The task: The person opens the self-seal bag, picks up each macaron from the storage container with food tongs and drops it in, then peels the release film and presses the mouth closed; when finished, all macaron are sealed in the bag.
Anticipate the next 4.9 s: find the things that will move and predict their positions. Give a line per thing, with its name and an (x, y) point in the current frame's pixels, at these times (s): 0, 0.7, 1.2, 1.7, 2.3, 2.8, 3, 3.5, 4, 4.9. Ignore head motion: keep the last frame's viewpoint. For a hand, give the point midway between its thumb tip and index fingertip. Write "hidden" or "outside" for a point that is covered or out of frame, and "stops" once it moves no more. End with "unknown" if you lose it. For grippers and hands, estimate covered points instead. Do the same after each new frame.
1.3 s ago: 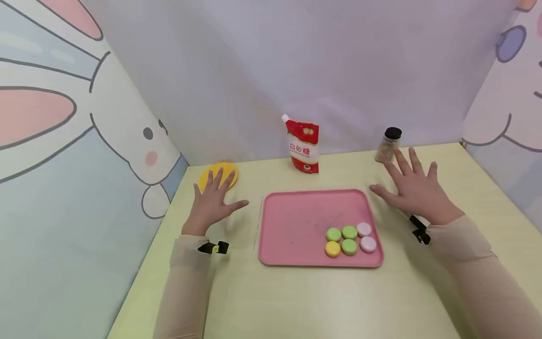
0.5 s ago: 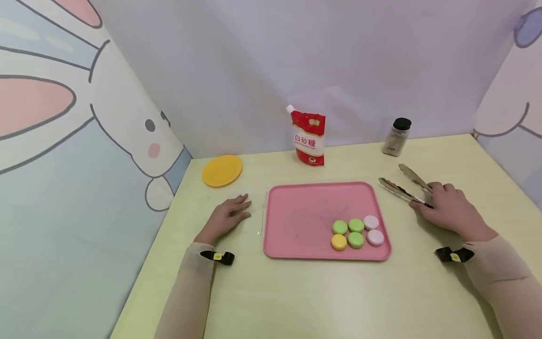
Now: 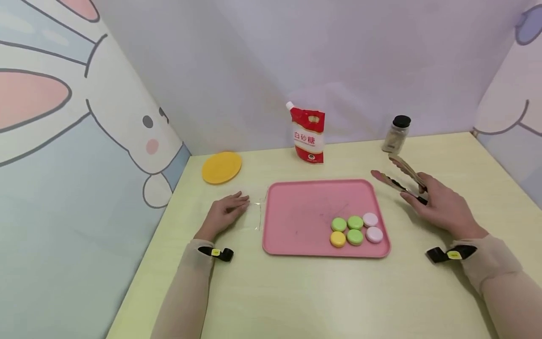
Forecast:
clear self-seal bag: (249, 212) (247, 206) (229, 198) (268, 210) (272, 213) (272, 212) (270, 213) (266, 213) (266, 205) (269, 204)
metal food tongs: (406, 185) (372, 198) (361, 216) (360, 217) (319, 197) (304, 210) (300, 203) (278, 202) (273, 202) (323, 192)
green macaron: (339, 224) (339, 224) (339, 224) (338, 220) (297, 196) (286, 212) (282, 202) (269, 207) (256, 213) (256, 216)
left hand: (246, 205) (239, 203) (216, 188) (259, 203) (263, 206) (261, 204) (264, 206) (267, 207) (259, 199) (261, 201)
right hand: (415, 189) (381, 208) (373, 225) (376, 226) (330, 210) (314, 220) (311, 214) (288, 213) (278, 206) (331, 200)

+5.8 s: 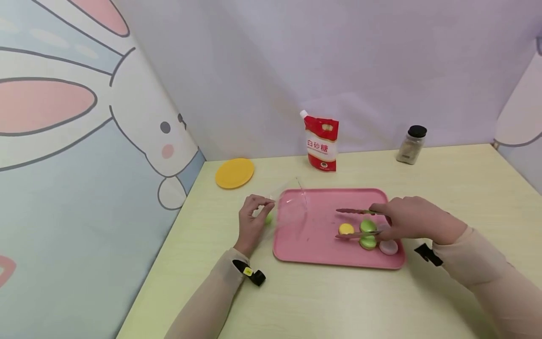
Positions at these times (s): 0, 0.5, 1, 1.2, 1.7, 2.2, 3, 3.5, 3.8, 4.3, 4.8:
metal food tongs: (368, 223) (368, 224) (370, 222) (370, 222) (366, 214) (335, 197) (290, 201) (301, 191) (287, 202) (283, 207) (291, 203)
yellow macaron: (346, 230) (346, 228) (348, 221) (348, 220) (345, 211) (315, 194) (273, 200) (284, 188) (272, 202) (271, 206) (256, 210)
right hand: (379, 234) (381, 235) (383, 236) (384, 236) (381, 228) (348, 212) (295, 211) (311, 204) (291, 210) (285, 215) (297, 211)

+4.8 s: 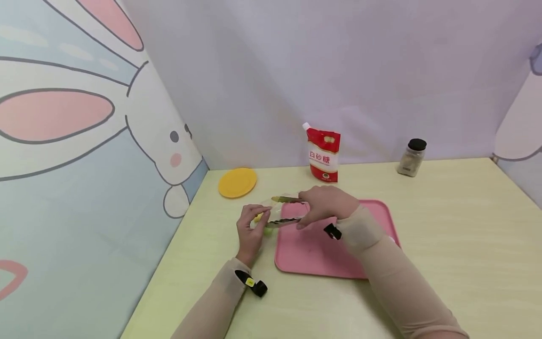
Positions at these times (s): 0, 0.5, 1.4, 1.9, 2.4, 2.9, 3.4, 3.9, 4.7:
metal food tongs: (293, 211) (312, 204) (390, 209) (393, 224) (394, 214) (395, 217) (387, 210) (378, 204) (327, 207)
green macaron: (370, 237) (370, 237) (370, 237) (370, 237) (371, 218) (370, 217) (363, 206) (351, 201) (304, 207)
right hand: (299, 219) (320, 215) (403, 222) (410, 236) (410, 227) (411, 229) (403, 223) (392, 217) (340, 218)

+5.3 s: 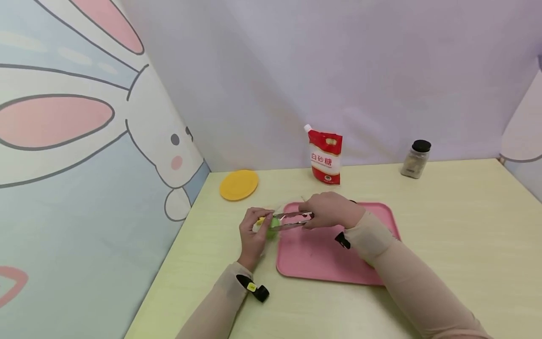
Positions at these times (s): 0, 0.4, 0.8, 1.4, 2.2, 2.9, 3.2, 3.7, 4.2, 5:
metal food tongs: (293, 220) (291, 224) (289, 227) (287, 233) (303, 217) (328, 211) (342, 206) (373, 217) (392, 240) (386, 218)
green macaron: (274, 224) (273, 228) (272, 232) (270, 239) (268, 244) stops
green macaron: (374, 257) (374, 257) (374, 257) (374, 257) (374, 257) (374, 257) (374, 257) (374, 257) (374, 257) (361, 223)
right hand: (305, 226) (302, 231) (300, 234) (298, 239) (313, 226) (339, 219) (355, 216) (386, 228) (414, 249) (397, 228)

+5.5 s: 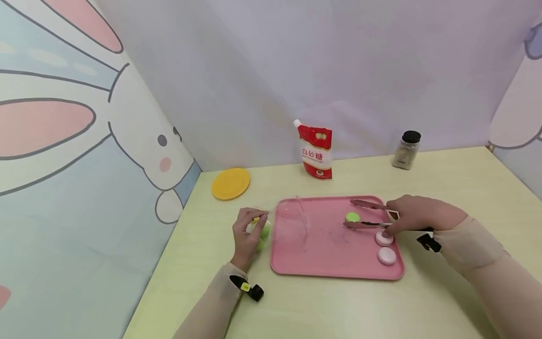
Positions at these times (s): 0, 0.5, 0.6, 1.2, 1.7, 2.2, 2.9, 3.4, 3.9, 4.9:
metal food tongs: (377, 215) (374, 212) (374, 212) (373, 210) (372, 207) (369, 207) (301, 219) (285, 225) (287, 222) (306, 210)
green macaron: (353, 218) (353, 213) (352, 213) (352, 208) (351, 203) (348, 204) (286, 219) (269, 225) stops
right hand: (392, 231) (390, 228) (390, 229) (389, 224) (389, 220) (387, 222) (315, 232) (298, 235) (303, 232) (320, 222)

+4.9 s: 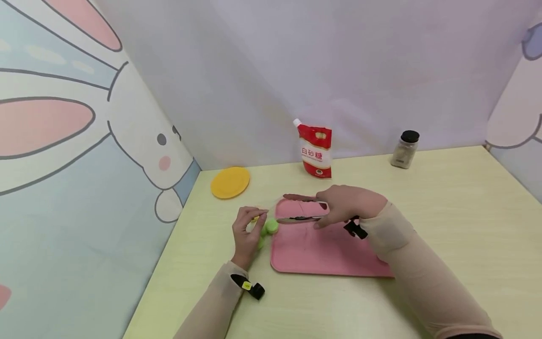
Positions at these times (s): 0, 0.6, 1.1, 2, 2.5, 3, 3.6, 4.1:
metal food tongs: (307, 209) (357, 205) (406, 222) (402, 226) (389, 206) (391, 213) (390, 210) (385, 205)
pale pink macaron: (383, 237) (383, 237) (383, 237) (378, 239) (366, 214) (366, 214) (366, 209) (360, 202)
right hand: (320, 221) (372, 220) (424, 233) (420, 235) (401, 218) (407, 226) (405, 224) (400, 221)

